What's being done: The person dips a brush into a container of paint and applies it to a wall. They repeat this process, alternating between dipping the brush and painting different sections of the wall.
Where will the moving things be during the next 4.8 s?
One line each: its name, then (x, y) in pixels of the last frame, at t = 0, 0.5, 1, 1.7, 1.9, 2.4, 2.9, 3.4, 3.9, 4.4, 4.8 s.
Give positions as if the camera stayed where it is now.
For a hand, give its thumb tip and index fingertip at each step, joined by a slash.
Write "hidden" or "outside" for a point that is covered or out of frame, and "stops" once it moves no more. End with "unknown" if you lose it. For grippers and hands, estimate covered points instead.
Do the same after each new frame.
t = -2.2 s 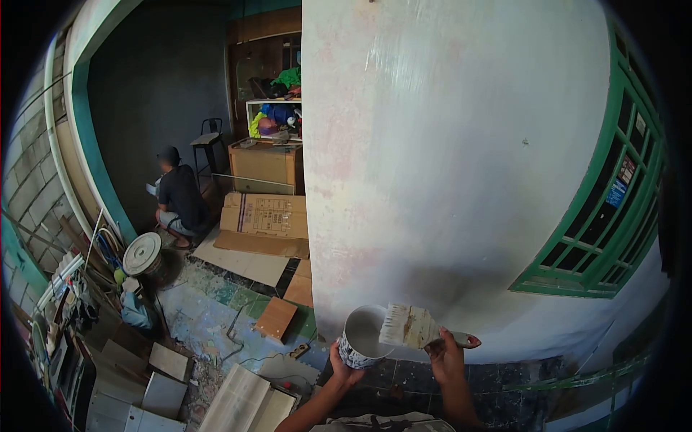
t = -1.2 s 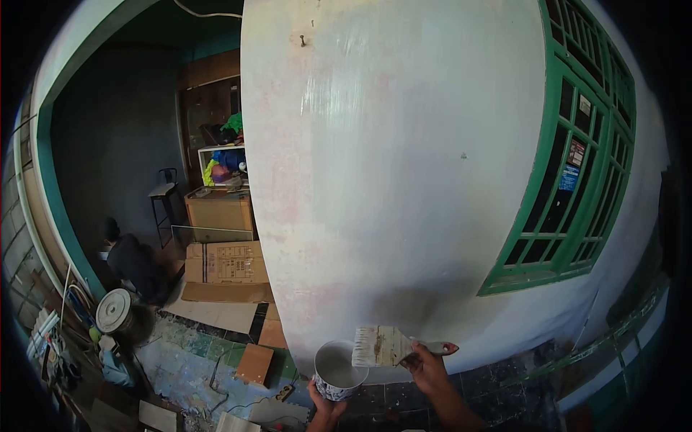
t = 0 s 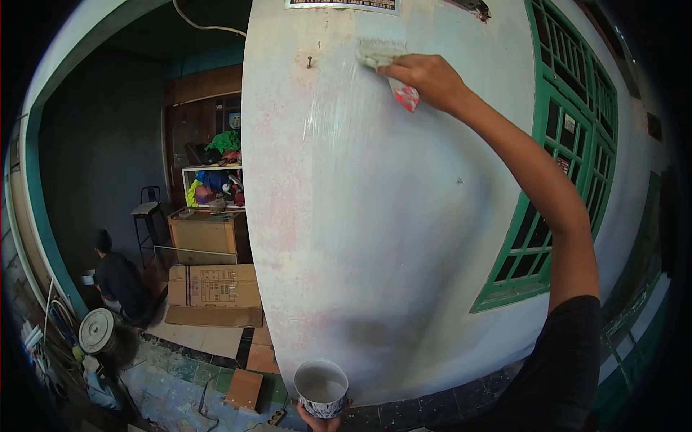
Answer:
wide paintbrush with red-tipped handle: (388, 67) (383, 65) (370, 220) (391, 84) (387, 216) (422, 49) (433, 42) (444, 35) (442, 22) (431, 102) (442, 67)
left hand: (298, 401)/(319, 382) (301, 401)/(322, 386) (298, 402)/(317, 387) (293, 403)/(312, 386) (295, 401)/(314, 386) (300, 396)/(319, 383) (306, 391)/(324, 379) (305, 387)/(323, 376) (306, 391)/(324, 379) stops
right hand: (403, 70)/(386, 63) (395, 73)/(378, 65) (386, 228)/(376, 222) (407, 100)/(392, 92) (401, 232)/(389, 229) (429, 54)/(422, 43) (460, 3)/outside (452, 37)/(451, 31) (454, 17)/(452, 10) (447, 115)/(434, 106) (447, 63)/(448, 54)

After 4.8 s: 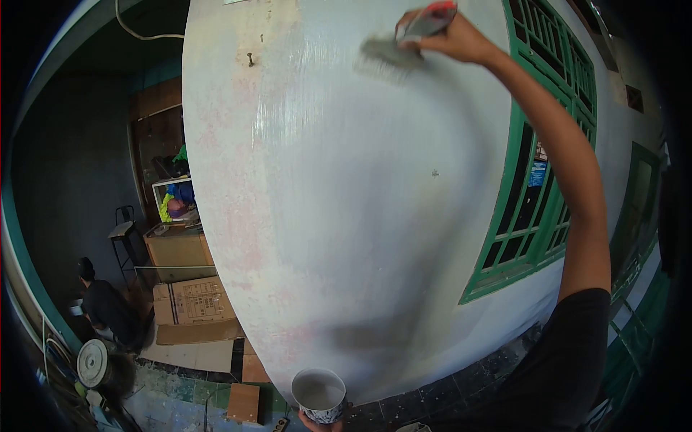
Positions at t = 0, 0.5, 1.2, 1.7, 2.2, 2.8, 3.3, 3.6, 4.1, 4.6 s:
wide paintbrush with red-tipped handle: (404, 45) (376, 111) (332, 217) (306, 136) (319, 284) (353, 324) (382, 230) (381, 237) (359, 365) (396, 288)
small patterned paint tub: (319, 395) (313, 400) (316, 402) (308, 411) (305, 421) (302, 430) (304, 427) outside (292, 425) (298, 420)
left hand: (299, 408)/(315, 393) (296, 413)/(311, 396) (292, 416)/(307, 398) (284, 428)/(296, 410) outside/(292, 420) outside/(289, 427) outside/(288, 424) outside/(280, 429) outside/(290, 416) (283, 431)/(303, 412)
right hand: (410, 41)/(411, 30) outside (348, 222)/(336, 215) (321, 149)/(302, 145) (337, 292)/(327, 287) (359, 340)/(350, 336) (399, 235)/(384, 226) (396, 262)/(384, 255) (362, 370)/(363, 366) (399, 303)/(400, 302)

